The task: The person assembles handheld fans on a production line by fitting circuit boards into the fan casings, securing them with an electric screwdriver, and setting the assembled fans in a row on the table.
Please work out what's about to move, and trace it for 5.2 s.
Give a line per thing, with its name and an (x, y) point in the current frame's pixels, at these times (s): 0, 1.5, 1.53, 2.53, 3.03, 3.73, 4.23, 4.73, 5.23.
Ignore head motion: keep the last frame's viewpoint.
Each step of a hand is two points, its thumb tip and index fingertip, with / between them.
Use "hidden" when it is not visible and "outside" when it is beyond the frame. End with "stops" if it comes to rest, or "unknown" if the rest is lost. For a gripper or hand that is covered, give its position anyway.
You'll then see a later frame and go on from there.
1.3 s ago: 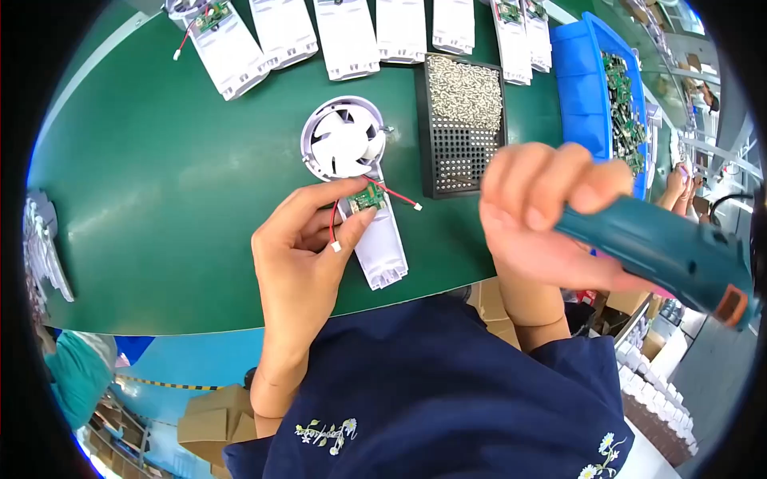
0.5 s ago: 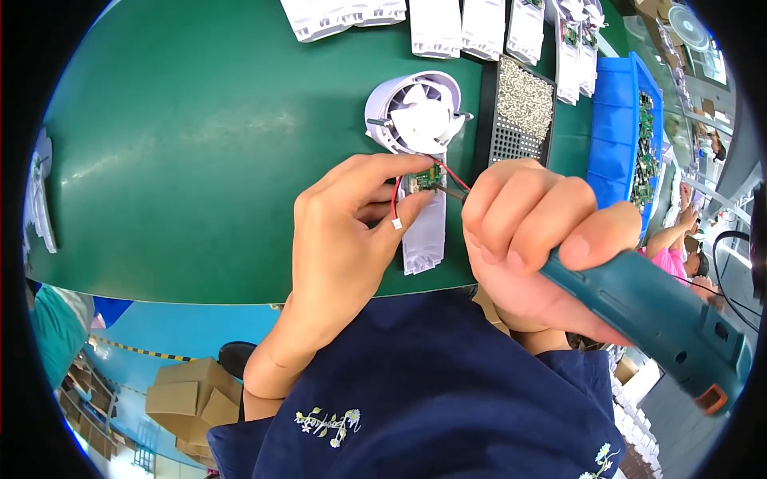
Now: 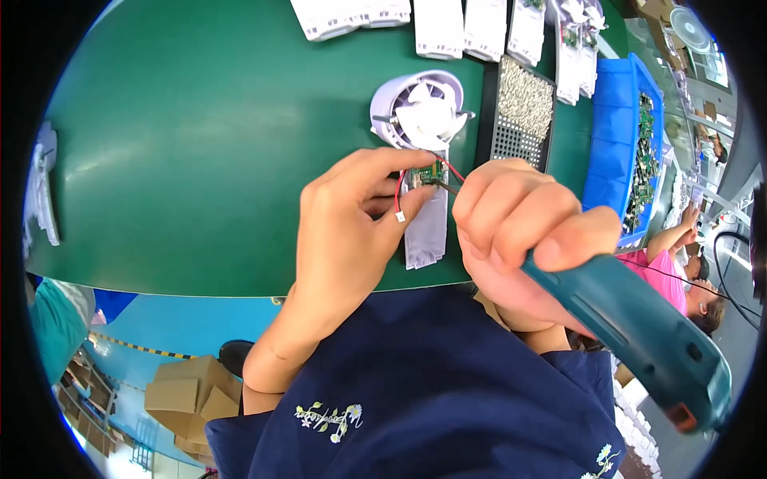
teal electric screwdriver: (611, 305) (617, 99) (618, 98) (535, 157) (493, 181) (469, 194) (459, 169) (454, 166) (451, 160)
lilac handheld fan casing: (424, 171) (215, 2) (215, 1) outside stops
lilac handheld fan casing: (44, 198) (44, 198) (44, 198) (44, 198) (44, 198) (44, 198) (44, 198) (44, 198) (68, 168)
small green circuit board: hidden hidden hidden (466, 206) (456, 230) (443, 221) (426, 220) (428, 238) (417, 213)
left hand: (427, 193)/(425, 161) (197, 2)/outside (199, 1)/outside (452, 219)/(458, 193) (438, 258)/(438, 239) (424, 248)/(426, 238) (407, 243)/(406, 229) (407, 264)/(407, 244) unknown
right hand: (645, 316)/(584, 223) (610, 127)/(622, 118) (611, 128)/(623, 119) (483, 220)/(485, 173) (446, 259)/(447, 202) (430, 249)/(441, 210) (434, 227)/(428, 195) (441, 249)/(417, 218) (426, 228)/(415, 204)

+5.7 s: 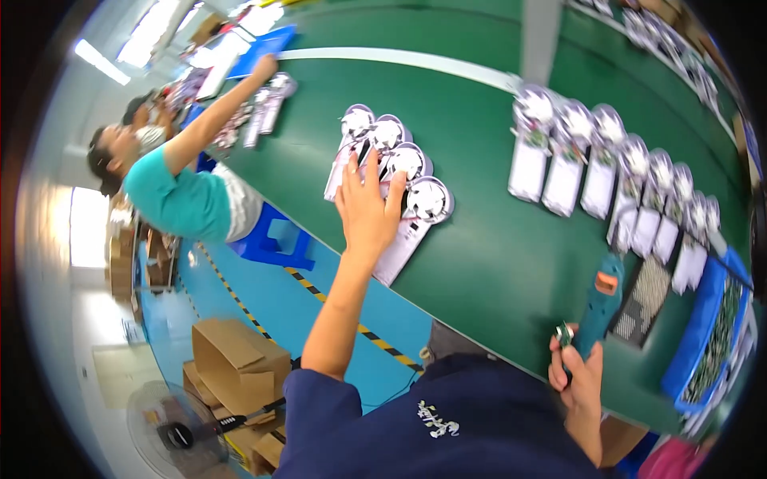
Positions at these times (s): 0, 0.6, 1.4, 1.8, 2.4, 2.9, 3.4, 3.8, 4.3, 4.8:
teal electric screwdriver: (598, 307) (607, 325) (631, 346) (588, 333) (597, 312) (596, 318) (596, 316) stops
lilac handheld fan casing: (411, 230) (481, 296) (551, 332) (550, 337) (562, 335) (562, 345) stops
lilac handheld fan casing: (393, 189) (496, 264) stops
lilac handheld fan casing: (373, 158) (474, 222) stops
lilac handheld fan casing: (348, 151) (442, 195) stops
small green circuit board: (563, 334) (571, 344) (586, 360) (569, 349) (572, 336) (575, 347) stops
left hand: (402, 177)/(372, 150) (477, 325)/(489, 286) (547, 348)/(567, 340) (546, 328)/(556, 318) (558, 327)/(567, 320) (566, 344)/(576, 329) (562, 343)/(568, 324) (563, 342)/(567, 323) (565, 338)/(570, 324) (562, 350)/(573, 328)
right hand: (567, 348)/(561, 337) (571, 359)/(570, 341) (580, 375)/(593, 349) (569, 364)/(588, 339) (573, 346)/(587, 331) (578, 351)/(585, 348) (578, 350)/(585, 346) (578, 349)/(585, 344) stops

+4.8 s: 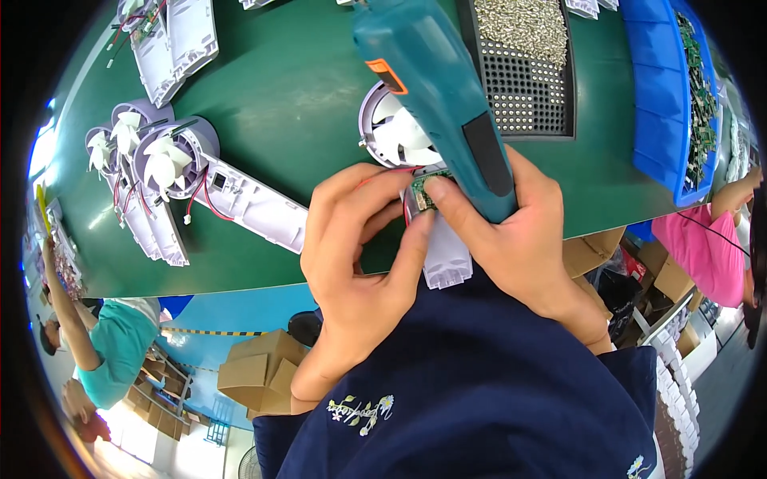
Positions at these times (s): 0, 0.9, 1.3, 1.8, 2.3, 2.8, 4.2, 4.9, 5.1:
teal electric screwdriver: (439, 108) (435, 111) (437, 111) (449, 104) (455, 104) (478, 103) (459, 97) (730, 211) (727, 206)
lilac handheld fan casing: (424, 184) (423, 182) (424, 182) (426, 181) (426, 178) (426, 174) (423, 173) (435, 145) (437, 145)
small green circuit board: (429, 190) (429, 191) (430, 190) (433, 189) (433, 186) (433, 186) (425, 182) (440, 152) (441, 151)
left hand: (417, 210)/(400, 172) (407, 198)/(378, 186) (409, 195)/(389, 187) (409, 190)/(392, 183) (410, 189)/(389, 179) (420, 205)/(398, 162) (420, 202)/(415, 162) (430, 173)/(419, 137) (432, 171)/(417, 137)
right hand: (435, 185)/(456, 167) (431, 186)/(456, 166) (434, 189)/(457, 166) (439, 186)/(455, 170) (438, 183)/(462, 158) (438, 181)/(465, 160) (436, 179)/(464, 156) (725, 314)/(739, 161) (723, 306)/(729, 154)

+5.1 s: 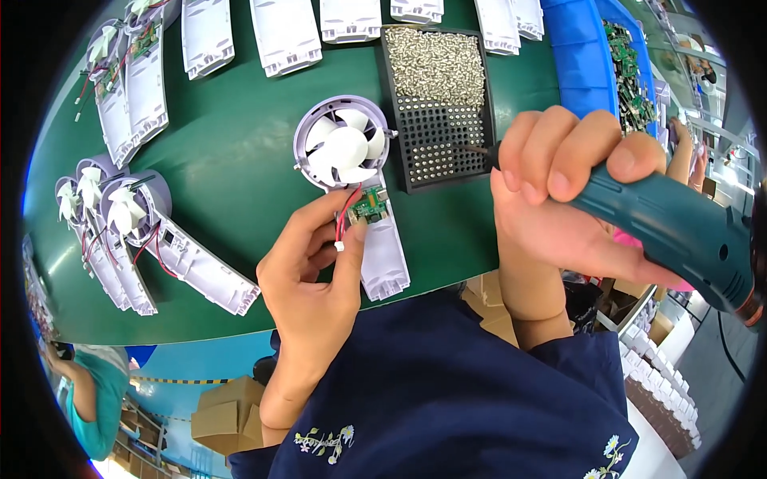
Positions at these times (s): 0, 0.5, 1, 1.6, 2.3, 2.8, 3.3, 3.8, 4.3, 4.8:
teal electric screwdriver: (653, 216) (640, 208) (648, 298) (546, 414) (635, 242) (603, 227) (515, 172) (502, 168) (491, 164) (499, 161)
lilac handheld fan casing: (363, 199) (364, 198) (367, 197) (381, 195) (348, 210) (332, 220) (343, 212) (347, 206) (361, 198) (113, 124)
small green circuit board: (367, 205) (367, 204) (373, 201) (383, 199) (351, 210) (339, 217) (348, 215) (350, 208) (364, 199) (116, 104)
left hand: (360, 224)/(344, 194) (361, 222)/(345, 191) (362, 221)/(352, 187) (369, 222)/(362, 184) (329, 219)/(327, 189) (299, 221)/(292, 194) (330, 222)/(321, 184) (336, 216)/(330, 184) (345, 210)/(339, 168) (133, 128)/(129, 98)
right hand: (668, 304)/(641, 171) (663, 297)/(614, 153) (673, 373)/(658, 285) (481, 386)/(500, 340) (634, 286)/(600, 228) (606, 266)/(555, 224) (461, 228)/(453, 218) (459, 217)/(448, 214) (451, 216)/(441, 212) (458, 212)/(447, 204)

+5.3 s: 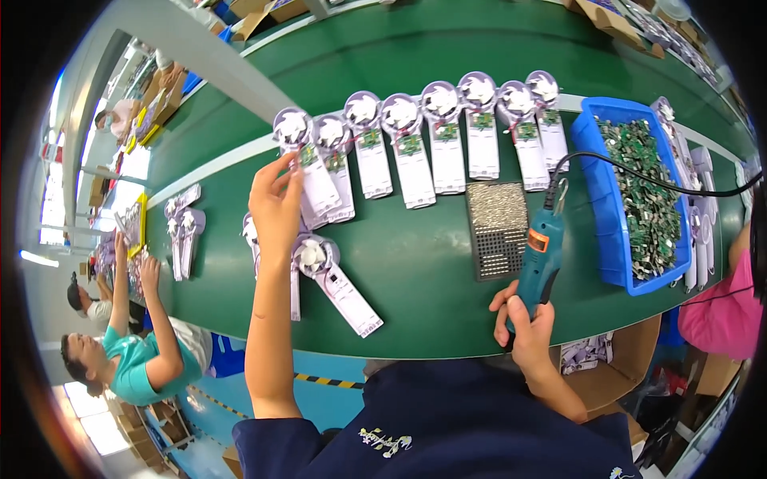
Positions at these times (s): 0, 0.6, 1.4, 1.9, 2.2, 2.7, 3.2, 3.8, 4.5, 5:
teal electric screwdriver: (538, 263) (554, 257) (642, 168) (679, 205) (595, 226) (540, 250) (518, 265) (507, 263) (531, 256) (514, 264)
lilac handheld fan casing: (339, 285) (339, 287) (417, 281) (409, 266) stops
small green circuit board: hidden hidden hidden (628, 232) (542, 281) (498, 303) (480, 298) (483, 296) (506, 307) (487, 303)
left hand: (297, 169)/(292, 152) (318, 293)/(319, 274) (399, 284)/(410, 271) (496, 316)/(503, 271) (529, 301)/(535, 263) (493, 314)/(495, 298) (473, 301)/(472, 283) (475, 301)/(477, 281) (488, 317)/(496, 299) (473, 316)/(481, 299)
right hand: (510, 297)/(507, 292) (538, 300)/(539, 292) (648, 202)/(660, 186) (647, 241)/(649, 231) (562, 287)/(567, 267) (508, 312)/(517, 292) (489, 318)/(495, 291) (488, 311)/(484, 299) (516, 293)/(498, 296) (490, 312)/(490, 308)

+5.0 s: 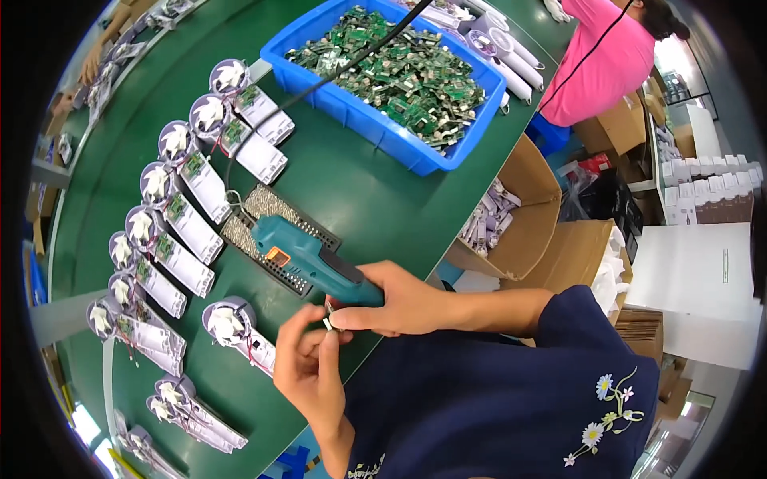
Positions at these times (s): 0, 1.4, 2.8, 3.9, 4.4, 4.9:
teal electric screwdriver: (318, 263) (320, 268) (259, 288) (255, 292) (254, 309) (351, 233)
lilac handheld fan casing: (249, 340) (249, 340) (264, 345) (267, 342) (267, 346) (283, 316)
small green circuit board: (331, 316) (333, 337) (273, 341) (276, 339) (276, 340) (291, 315)
left hand: (333, 334)/(323, 317) (329, 358)/(304, 343) (262, 346)/(255, 346) (266, 347)/(257, 351) (284, 351)/(267, 339) (296, 329)/(278, 315)
right hand: (335, 325)/(340, 314) (343, 351)/(321, 327) (283, 340)/(280, 315) (279, 335)/(290, 322) (284, 340)/(285, 317) (463, 257)/(284, 240)

